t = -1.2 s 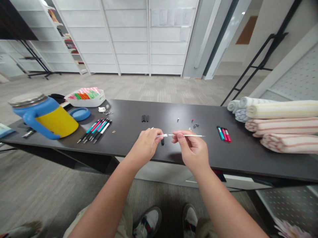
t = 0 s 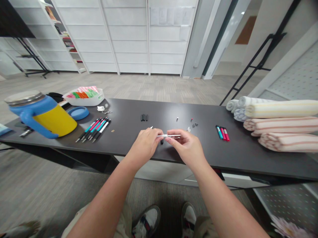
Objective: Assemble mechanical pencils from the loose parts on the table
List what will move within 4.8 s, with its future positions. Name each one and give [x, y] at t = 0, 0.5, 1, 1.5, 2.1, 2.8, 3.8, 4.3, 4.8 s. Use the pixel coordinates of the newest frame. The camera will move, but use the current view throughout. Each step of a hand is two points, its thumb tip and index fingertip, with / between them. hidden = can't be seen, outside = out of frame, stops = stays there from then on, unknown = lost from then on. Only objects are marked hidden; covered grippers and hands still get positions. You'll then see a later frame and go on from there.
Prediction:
white pencil barrel: [161, 136] [161, 136] [161, 136] [154, 129] [133, 123] [131, 125] [134, 116] [146, 127] [152, 131]
thin white inner tube: [172, 136] [172, 135] [172, 135] [163, 124] [133, 113] [131, 115] [138, 111] [150, 118] [161, 128]
black pencil tip section: [142, 118] [142, 118] [142, 118] [142, 118] [142, 118] [142, 118] [153, 121] [159, 123] [176, 129]
left hand: [162, 137]/[162, 138] [161, 137]/[162, 138] [162, 137]/[163, 138] [153, 130]/[155, 129] [137, 121]/[139, 123] [139, 123]/[138, 127] [137, 119]/[136, 121] [156, 126]/[154, 129] [159, 133]/[159, 132]
right hand: [167, 138]/[168, 134] [171, 136]/[170, 136] [171, 136]/[169, 137] [167, 138]/[168, 132] [160, 144]/[161, 137] [166, 140]/[166, 134] [166, 140]/[165, 135] [167, 135]/[165, 130] [175, 131]/[174, 131]

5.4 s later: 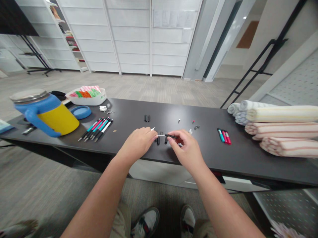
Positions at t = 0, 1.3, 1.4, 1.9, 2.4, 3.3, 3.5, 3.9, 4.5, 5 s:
thin white inner tube: [161, 136] hidden hidden hidden hidden hidden hidden [162, 136] [154, 127] [158, 131]
black pencil tip section: [169, 136] [167, 140] [167, 140] [166, 140] [165, 140] [163, 140] [166, 140] [173, 135] [182, 130] hidden
left hand: [156, 138]/[154, 139] [160, 142]/[162, 141] [159, 142]/[162, 140] [156, 141]/[160, 139] [157, 141]/[161, 139] [158, 142]/[159, 142] [159, 142]/[158, 141] [156, 139]/[155, 141] [152, 131]/[152, 133] [154, 134]/[156, 135]
right hand: [170, 139]/[168, 137] [165, 143]/[162, 142] [164, 143]/[161, 143] [165, 143]/[164, 143] [165, 142]/[163, 144] [165, 142]/[163, 142] [166, 142]/[163, 141] [174, 135]/[174, 135] [177, 129]/[177, 131] [165, 132]/[163, 131]

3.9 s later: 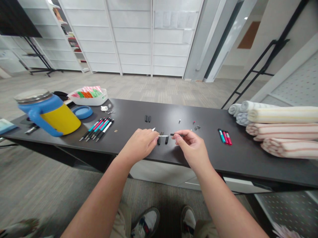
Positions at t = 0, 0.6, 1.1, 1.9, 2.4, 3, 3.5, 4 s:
thin white inner tube: [163, 136] [155, 127] [159, 131] stops
black pencil tip section: [174, 135] [183, 131] hidden hidden hidden hidden hidden hidden
left hand: [157, 139]/[156, 141] [152, 131]/[153, 133] [155, 134]/[157, 136] [157, 137]/[153, 142] stops
right hand: [175, 135]/[175, 135] [177, 129]/[177, 131] [165, 132]/[164, 131] [164, 136]/[165, 135] [163, 137]/[164, 138] [168, 131]/[169, 133] [166, 133]/[167, 134] unknown

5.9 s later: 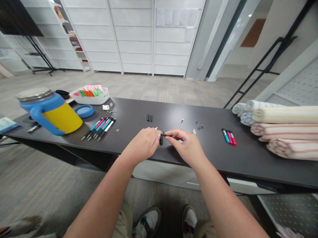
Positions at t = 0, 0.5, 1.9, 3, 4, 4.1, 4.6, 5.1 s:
black rubber grip sleeve: [171, 140] [171, 140] [171, 140] [171, 140] [180, 129] [180, 129] [181, 130] [177, 132]
left hand: [159, 138]/[162, 137] [160, 139]/[164, 135] [161, 139]/[163, 136] [159, 134]/[159, 131] [161, 135]/[161, 132] [161, 135]/[161, 133] [163, 138]/[163, 135] [163, 139]/[163, 135]
right hand: [167, 138]/[165, 136] [168, 135]/[169, 143] [168, 135]/[171, 145] [179, 132]/[176, 135] [181, 129]/[181, 126] [182, 128]/[183, 126] [178, 131]/[180, 129] [176, 133]/[179, 132]

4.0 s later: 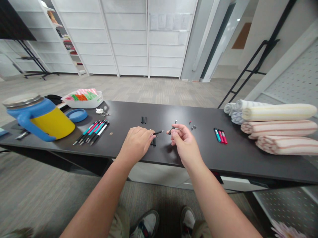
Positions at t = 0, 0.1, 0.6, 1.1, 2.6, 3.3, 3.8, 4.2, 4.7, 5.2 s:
black pencil tip section: [158, 133] [158, 133] [160, 135] [160, 136] [166, 137] [166, 139] [166, 141] stops
black rubber grip sleeve: [171, 130] [172, 131] [172, 132] [169, 134] [162, 138] [163, 140] stops
left hand: [154, 137]/[154, 135] [154, 138]/[154, 135] [155, 140]/[156, 137] [155, 141]/[156, 137] [154, 144]/[156, 140] [154, 144]/[158, 140] [155, 145]/[159, 141] stops
right hand: [172, 131]/[173, 127] [173, 130]/[175, 127] [170, 132]/[172, 130] [167, 134]/[171, 133] [171, 137]/[179, 135] [171, 140]/[181, 138] [169, 141]/[180, 138] [168, 142]/[179, 139] stops

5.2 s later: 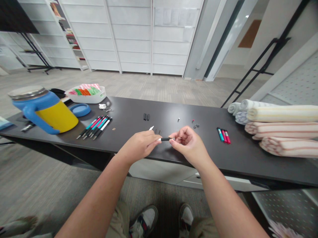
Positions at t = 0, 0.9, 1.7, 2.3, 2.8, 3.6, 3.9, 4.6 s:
white pencil barrel: [158, 139] [159, 139] [144, 132] [134, 126] stops
black pencil tip section: [167, 139] [167, 138] [146, 121] [131, 109] [132, 108] stops
black rubber grip sleeve: [165, 139] [165, 138] [146, 123] [132, 113] stops
right hand: [170, 141]/[181, 138] [169, 140]/[174, 137] [167, 144]/[166, 144] [161, 136]/[162, 130] [161, 135]/[162, 133] [166, 135]/[166, 133] [188, 130]/[191, 126] [187, 133]/[192, 130]

